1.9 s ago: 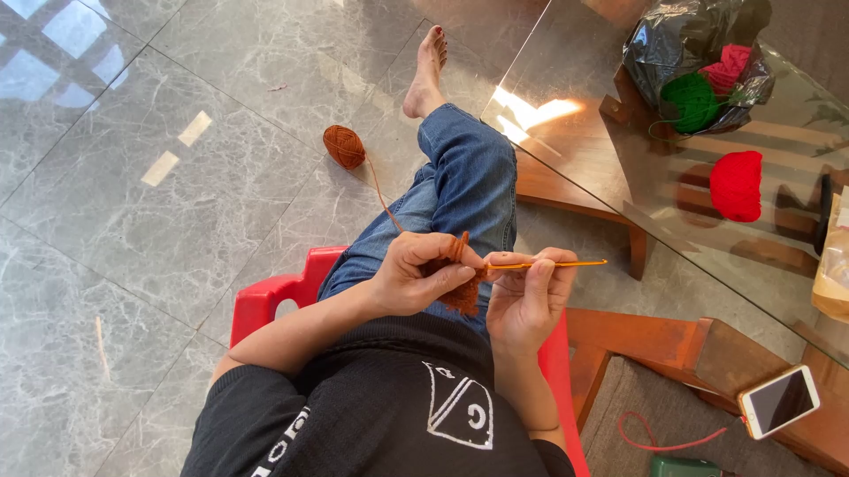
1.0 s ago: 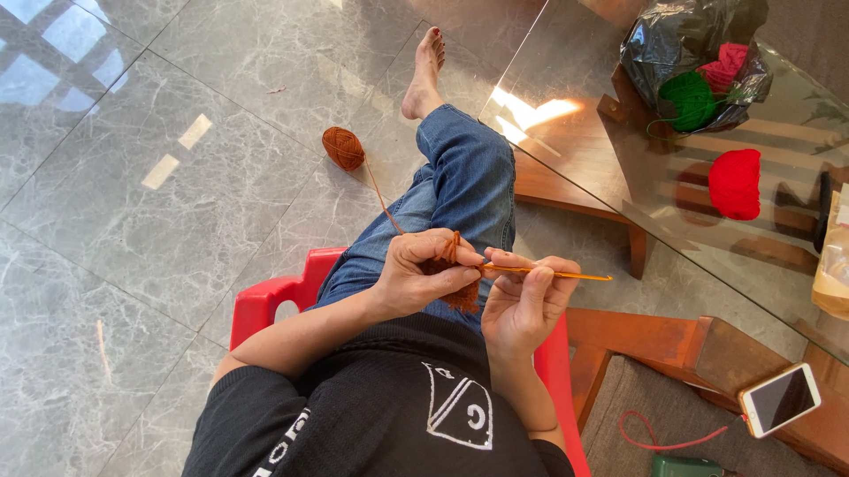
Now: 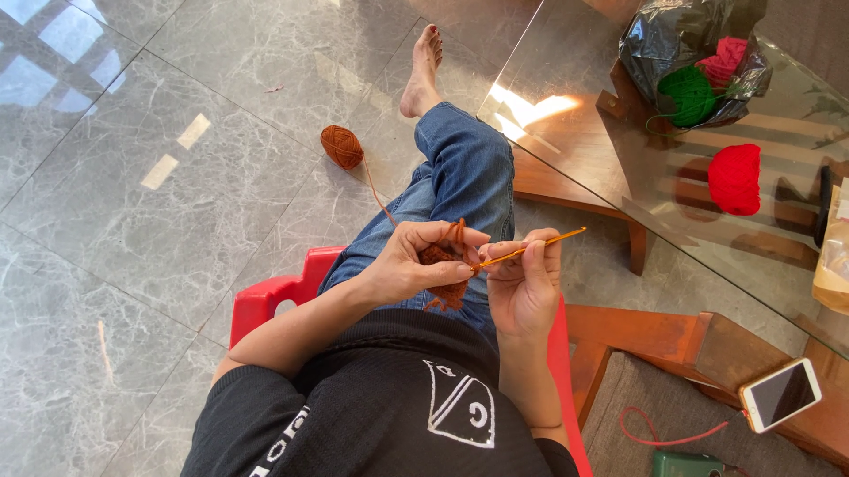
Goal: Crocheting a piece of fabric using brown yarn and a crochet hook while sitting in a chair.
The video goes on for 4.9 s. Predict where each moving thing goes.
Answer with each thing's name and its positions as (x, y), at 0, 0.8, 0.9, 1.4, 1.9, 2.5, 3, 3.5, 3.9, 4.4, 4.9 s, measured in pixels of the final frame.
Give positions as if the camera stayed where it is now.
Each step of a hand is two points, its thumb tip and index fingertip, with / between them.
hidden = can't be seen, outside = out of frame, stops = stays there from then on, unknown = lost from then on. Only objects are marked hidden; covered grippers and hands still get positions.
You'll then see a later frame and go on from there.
orange crochet hook: (529, 248) (531, 261) (526, 260) (513, 243) (497, 257) (500, 244) (565, 255) (799, 343) (574, 252) (546, 236) (526, 223)
brown crocheted fabric piece: (444, 273) (434, 283) (437, 283) (441, 251) (444, 258) (455, 257) (537, 294) (732, 374) (539, 289) (519, 272) (499, 258)
left hand: (476, 282)/(486, 248) (453, 285)/(486, 251) (456, 291)/(485, 254) (472, 265)/(470, 215) (483, 272)/(473, 207) (486, 265)/(451, 168) (447, 216)/(438, 219) (434, 299)/(396, 284) (395, 227)/(348, 103) (405, 177)/(425, 151) (401, 179)/(440, 191)
right hand: (538, 246)/(535, 244) (544, 263)/(538, 259) (541, 259)/(535, 257) (531, 240)/(525, 240) (486, 260)/(497, 257) (494, 244)/(500, 242) (575, 246)/(569, 245) (828, 332)/(803, 326) (580, 247)/(576, 243) (554, 231)/(551, 229) (533, 216)/(532, 216)

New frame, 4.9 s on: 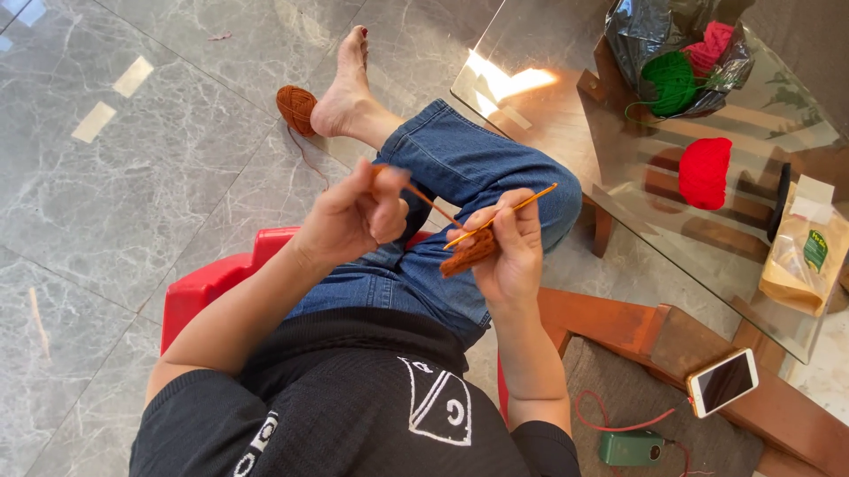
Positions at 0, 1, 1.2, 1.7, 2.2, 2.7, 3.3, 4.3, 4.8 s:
orange crochet hook: (500, 216) (493, 227) (487, 240) (488, 259) (516, 251) (518, 274) (510, 309) (476, 293) (521, 277)
brown crocheted fabric piece: (470, 253) (435, 246) (420, 237) (434, 252) (412, 250) (405, 254) (407, 254) (421, 259) (411, 256)
left hand: (363, 162)/(408, 178) (449, 255)/(417, 150) (441, 242)/(400, 150) (438, 261)/(451, 193) (441, 272)/(448, 210) (430, 271)/(446, 222) (430, 273)/(443, 233) (438, 271)/(441, 196) (433, 273)/(442, 225)
right hand: (508, 210)/(507, 209) (488, 226)/(494, 223) (471, 236)/(480, 238) (487, 269)/(491, 260) (519, 256)/(509, 253) (504, 276)/(503, 270) (481, 313)/(485, 294) (457, 296)/(468, 285) (524, 275)/(517, 274)

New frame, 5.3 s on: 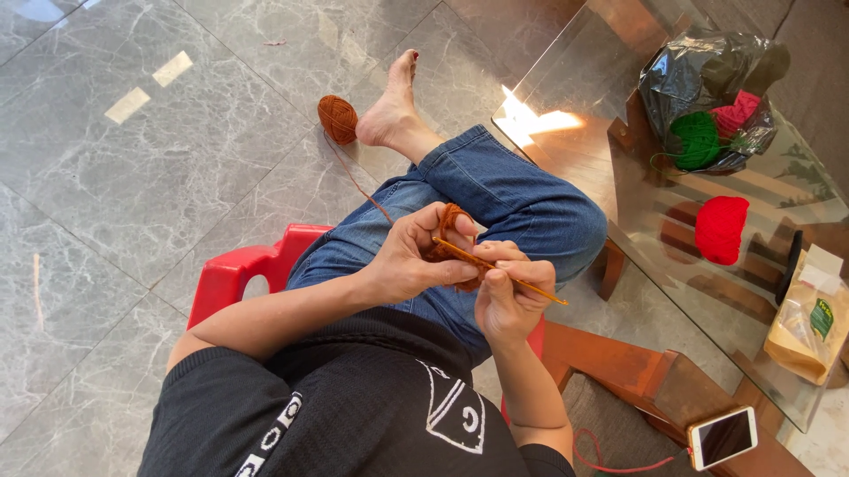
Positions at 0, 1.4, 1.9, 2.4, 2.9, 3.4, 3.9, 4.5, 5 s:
orange crochet hook: (499, 270) (517, 293) (518, 300) (491, 291) (530, 305) (529, 319) (551, 311) (556, 275) (553, 278)
brown crocheted fabric piece: (455, 262) (456, 269) (454, 297) (454, 273) (446, 283) (432, 270) (432, 269) stops
left hand: (476, 278)/(474, 234) (477, 292)/(445, 169) (467, 286)/(484, 204) (478, 278)/(457, 179) (462, 282)/(474, 185) (465, 283)/(482, 207) (455, 293)/(484, 237) (467, 281)/(478, 253) (469, 283)/(477, 260)
right hand: (491, 272)/(503, 274) (514, 293)/(517, 294) (508, 298)/(513, 297) (473, 292)/(486, 295) (518, 307)/(520, 298) (511, 314)/(516, 307) (545, 313)/(549, 305) (557, 275)/(558, 272) (555, 277)/(556, 275)

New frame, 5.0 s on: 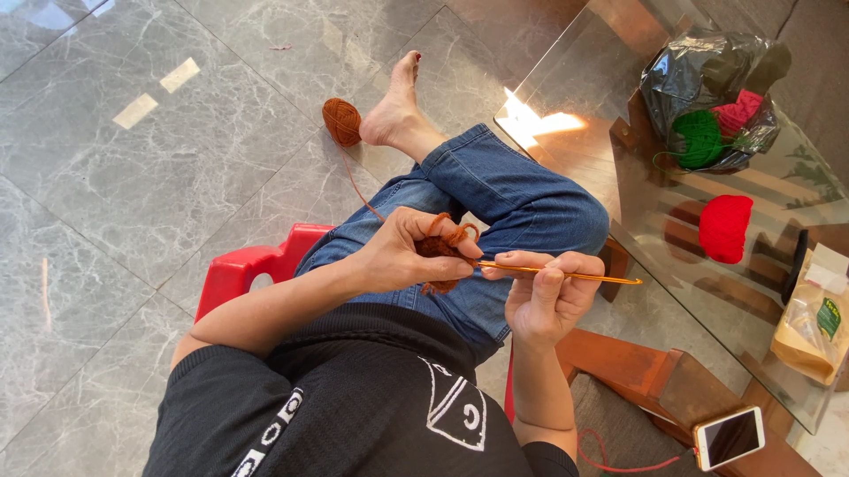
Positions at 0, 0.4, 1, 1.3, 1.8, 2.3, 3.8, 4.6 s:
orange crochet hook: (557, 273) (549, 263) (514, 254) (556, 284) (533, 264) (536, 291) (560, 310) (546, 222)
brown crocheted fabric piece: (440, 260) (440, 263) (486, 271) (521, 325) (485, 275) (490, 289) (461, 261) (510, 196)
left hand: (472, 278)/(480, 255) (472, 278)/(477, 255) (478, 283)/(488, 216) (468, 256)/(463, 234) (486, 300)/(486, 186) (493, 282)/(504, 232) (483, 281)/(493, 235) (525, 200)/(527, 146)
right hand: (558, 272)/(559, 270) (551, 265)/(550, 260) (521, 255)/(518, 251) (575, 276)/(565, 273) (537, 262)/(537, 262) (535, 300)/(536, 298) (540, 307)/(548, 297) (529, 219)/(547, 222)

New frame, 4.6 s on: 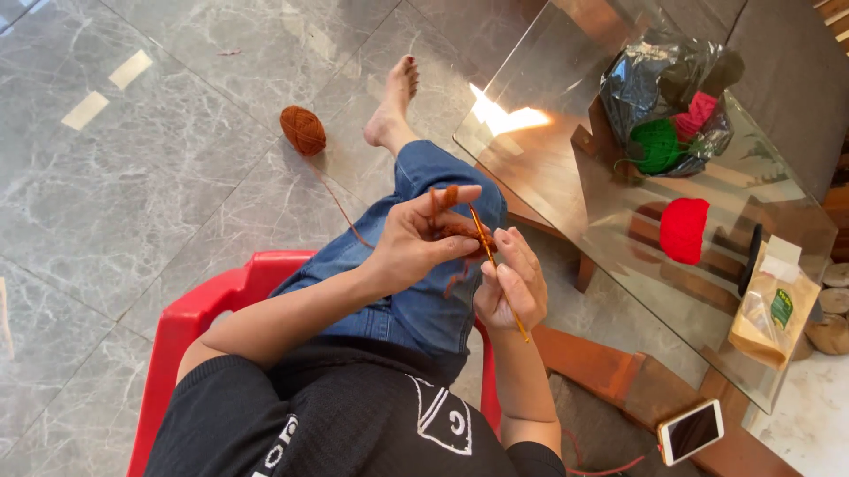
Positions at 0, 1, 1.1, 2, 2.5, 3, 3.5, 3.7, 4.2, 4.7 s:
orange crochet hook: (499, 273) (495, 106) (504, 110) (481, 111) (494, 111) (480, 121) (518, 146) (520, 142) (517, 127) (500, 122)
brown crocheted fabric piece: (464, 244) (415, 87) (415, 91) (441, 104) (439, 100) (438, 129) (434, 125) (427, 123) (422, 133) (436, 117)
left hand: (479, 248)/(478, 191) (438, 88)/(431, 52) (438, 93)/(435, 56) (475, 116)/(456, 53) (471, 103)/(450, 40) (455, 122)/(426, 58) (453, 127)/(438, 45) (452, 130)/(442, 48) (433, 148)/(468, 95) (465, 133)/(451, 69)
right hand: (483, 270)/(500, 273) (479, 89)/(479, 113) (497, 102)/(498, 120) (483, 107)/(490, 112) (492, 101)/(499, 113) (481, 127)/(487, 130) (514, 143)/(518, 146) (516, 140)/(520, 146) (517, 122)/(517, 126) (512, 115)/(512, 117)

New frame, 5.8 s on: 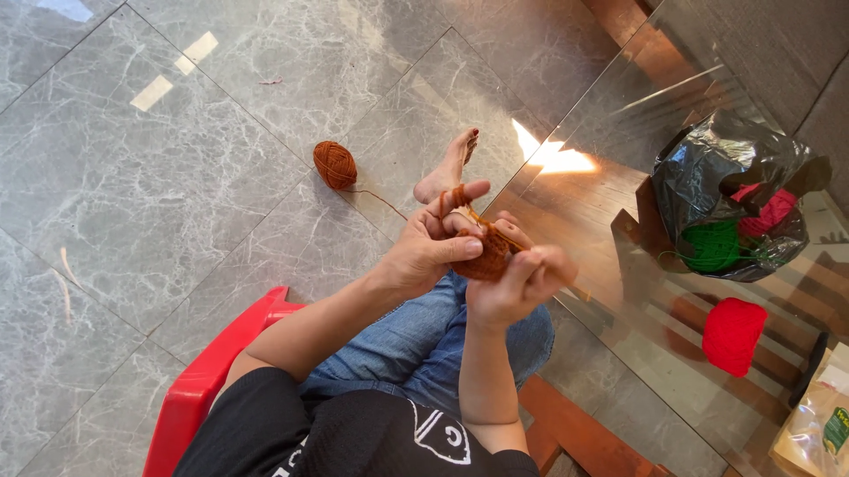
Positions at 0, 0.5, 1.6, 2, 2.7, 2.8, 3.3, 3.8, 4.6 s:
orange crochet hook: (524, 252) (540, 253) (544, 283) (544, 286) (499, 266) (512, 280) (525, 267) (514, 247) (581, 286)
brown crocheted fabric piece: (483, 254) (465, 254) (460, 253) (462, 251) (458, 248) (450, 249) (435, 254) (479, 265) (540, 330)
left hand: (482, 248)/(474, 185) (469, 260)/(475, 205) (472, 261)/(478, 220) (473, 259)/(472, 219) (471, 249)/(457, 174) (461, 250)/(453, 171) (451, 250)/(464, 201) (473, 264)/(468, 222) (449, 282)/(416, 283)
right hand: (537, 255)/(536, 256) (551, 254)/(548, 249) (539, 278)/(542, 276) (538, 280)/(542, 277) (485, 266)/(494, 266) (495, 273)/(505, 272) (525, 262)/(528, 265) (529, 245)/(525, 247) (603, 279)/(591, 269)

